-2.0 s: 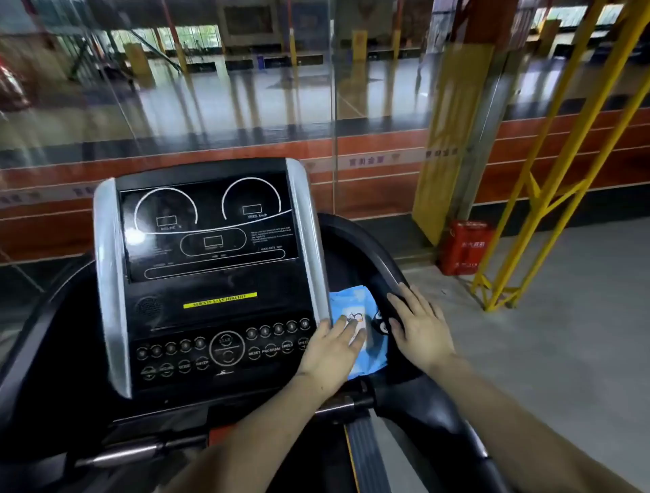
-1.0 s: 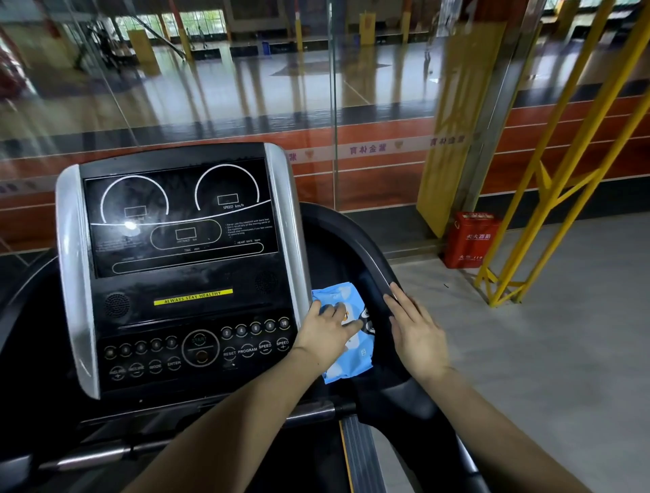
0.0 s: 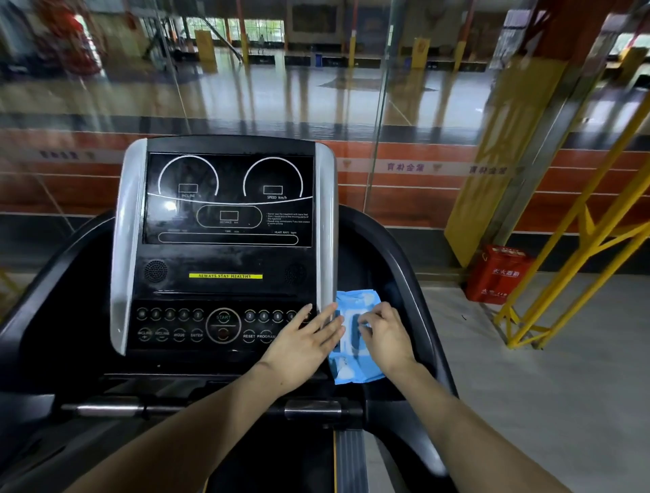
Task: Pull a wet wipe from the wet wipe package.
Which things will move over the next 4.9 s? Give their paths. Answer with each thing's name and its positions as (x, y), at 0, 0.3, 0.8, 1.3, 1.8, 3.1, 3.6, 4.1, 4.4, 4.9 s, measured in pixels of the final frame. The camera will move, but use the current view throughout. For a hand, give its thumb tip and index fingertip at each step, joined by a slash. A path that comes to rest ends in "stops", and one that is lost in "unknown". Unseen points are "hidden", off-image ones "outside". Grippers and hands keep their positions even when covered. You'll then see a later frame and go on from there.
white wet wipe: hidden hidden hidden hidden hidden hidden hidden (366, 318) (388, 306) (372, 339)
right hand: (364, 327)/(363, 325) (368, 335)/(365, 339) (362, 332)/(364, 329) (361, 332)/(364, 326) (366, 331)/(366, 333) (363, 335)/(367, 338) (369, 336)/(364, 335) (383, 304)/(382, 313) (405, 289)/(401, 296) (371, 343)/(371, 329)

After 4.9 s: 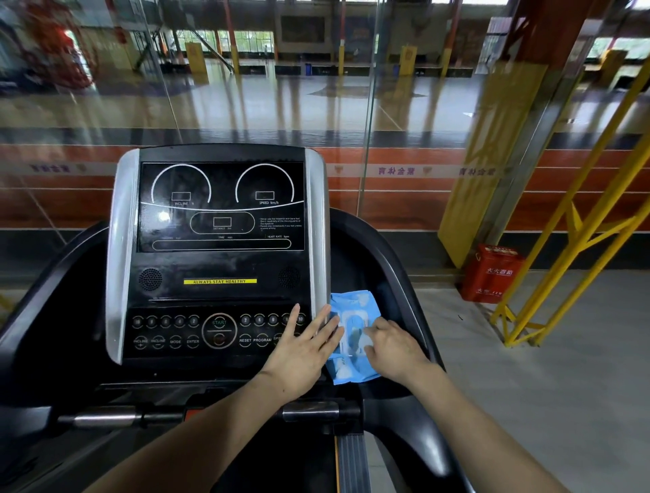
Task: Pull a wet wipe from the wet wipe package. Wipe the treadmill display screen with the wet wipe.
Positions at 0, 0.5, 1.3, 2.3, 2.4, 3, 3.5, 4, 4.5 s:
white wet wipe: (367, 338) (364, 326) (368, 334) (382, 334) (383, 336) (392, 320) (331, 270) (257, 249) (170, 218)
blue wet wipe package: (352, 336) (353, 336) (354, 336) (357, 336) (358, 336) (360, 336) (343, 315) stops
left hand: (317, 359)/(338, 322) (320, 361)/(339, 323) (319, 361)/(339, 322) (332, 358)/(347, 320) (339, 360)/(356, 324) (349, 339)/(362, 319) (328, 263)/(327, 262) (246, 220)/(247, 230) (151, 182)/(153, 193)
right hand: (366, 343)/(366, 329) (361, 326)/(371, 319) (371, 342)/(365, 328) (380, 322)/(381, 305) (381, 317)/(390, 306) (398, 308)/(402, 293) (328, 272)/(326, 251) (274, 233)/(265, 212) (193, 200)/(195, 195)

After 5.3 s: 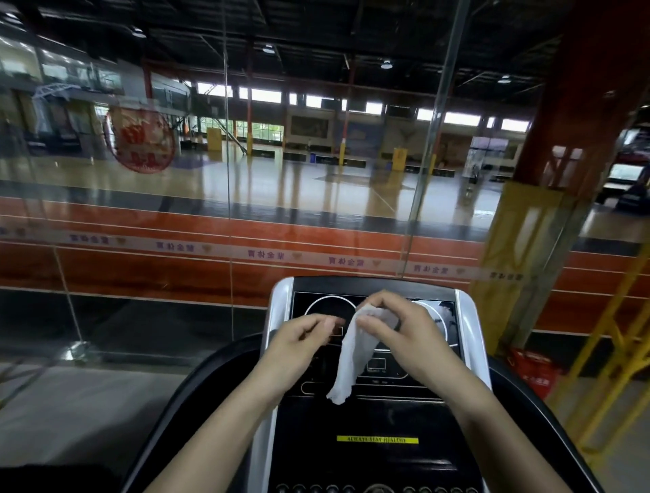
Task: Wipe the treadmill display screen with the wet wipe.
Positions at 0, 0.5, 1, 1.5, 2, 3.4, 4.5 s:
white wet wipe: (356, 349) (353, 346) (348, 327) (342, 347) (340, 339) (316, 303) (367, 309)
left hand: (331, 320)/(346, 321) (343, 331)/(344, 331) (331, 320)/(332, 320) (317, 326)/(326, 323) (308, 335)/(308, 321) (278, 340)/(280, 305) (298, 323)/(292, 291)
right hand: (360, 317)/(362, 320) (355, 323)/(358, 295) (361, 319)/(360, 325) (363, 330)/(350, 336) (344, 328)/(341, 325) (290, 331)/(300, 300) (343, 329)/(356, 301)

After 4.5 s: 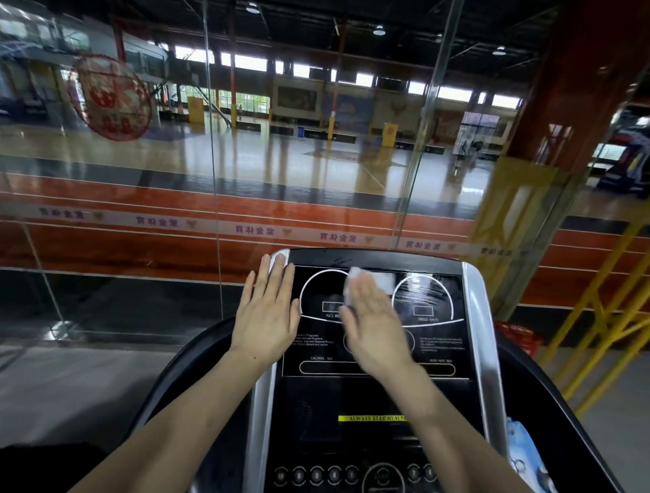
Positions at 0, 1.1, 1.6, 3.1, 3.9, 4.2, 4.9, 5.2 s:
white wet wipe: (370, 284) (448, 296) (374, 287) (414, 314) (383, 309) (324, 310) (318, 285) (311, 310)
left hand: (295, 299)/(287, 265) (297, 301)/(291, 268) (292, 298)/(287, 268) (300, 302)/(291, 272) (276, 306)/(275, 271) (270, 316)/(273, 275) stops
right hand: (345, 304)/(357, 275) (430, 312)/(445, 286) (351, 309)/(360, 277) (384, 331)/(400, 302) (365, 332)/(370, 300) (302, 340)/(307, 307) (307, 312)/(302, 283) (304, 349)/(294, 313)

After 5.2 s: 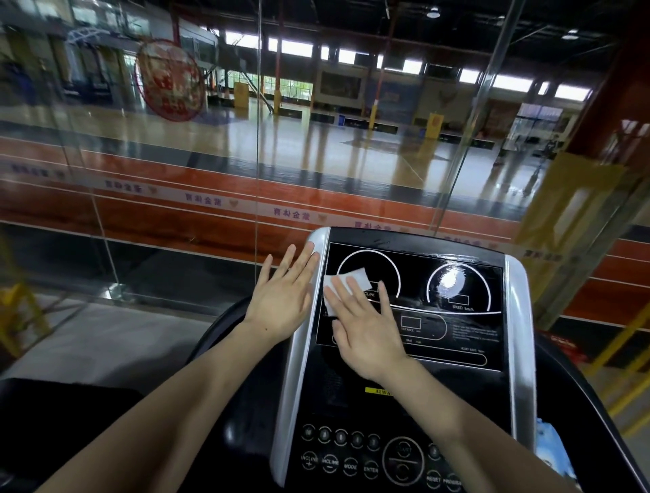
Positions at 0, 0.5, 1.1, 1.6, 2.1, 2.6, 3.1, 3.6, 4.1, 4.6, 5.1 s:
white wet wipe: (347, 286) (343, 300) (366, 299) (390, 303) (403, 312) (485, 341) (482, 325) (485, 278) (486, 351) (483, 348) (463, 337)
left hand: (308, 285)/(313, 251) (307, 285)/(313, 252) (316, 289)/(313, 252) (342, 290)/(345, 255) (347, 294)/(348, 261) (349, 295)/(348, 261) (349, 295)/(346, 261) (349, 295)/(346, 262) (349, 295)/(346, 263) (347, 296)/(345, 268) (330, 308)/(326, 275)
right hand: (338, 320)/(331, 286) (332, 332)/(329, 298) (354, 326)/(353, 292) (376, 328)/(378, 296) (385, 337)/(388, 305) (466, 357)/(481, 330) (464, 341)/(482, 317) (470, 291)/(490, 268) (464, 369)/(483, 342) (456, 362)/(477, 335) (434, 351)/(452, 324)

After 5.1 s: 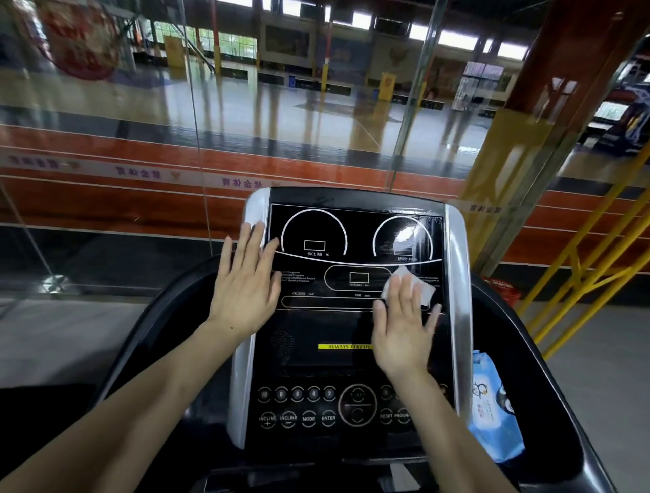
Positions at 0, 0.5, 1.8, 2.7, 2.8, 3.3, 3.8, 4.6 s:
white wet wipe: (407, 287) (363, 285) (299, 298) (287, 255) (286, 284) (299, 218) (300, 279) (342, 221)
left hand: (276, 272)/(270, 239) (246, 283)/(249, 242) (245, 281)/(247, 245) (245, 268)/(249, 232) (246, 268)/(250, 232) (248, 269)/(249, 232) (248, 270)/(250, 231) (274, 267)/(272, 234)
right hand: (381, 302)/(398, 276) (341, 308)/(354, 277) (304, 325)/(289, 301) (281, 286)/(276, 254) (282, 318)/(273, 282) (293, 243)/(289, 211) (296, 308)/(289, 276) (332, 247)/(331, 216)

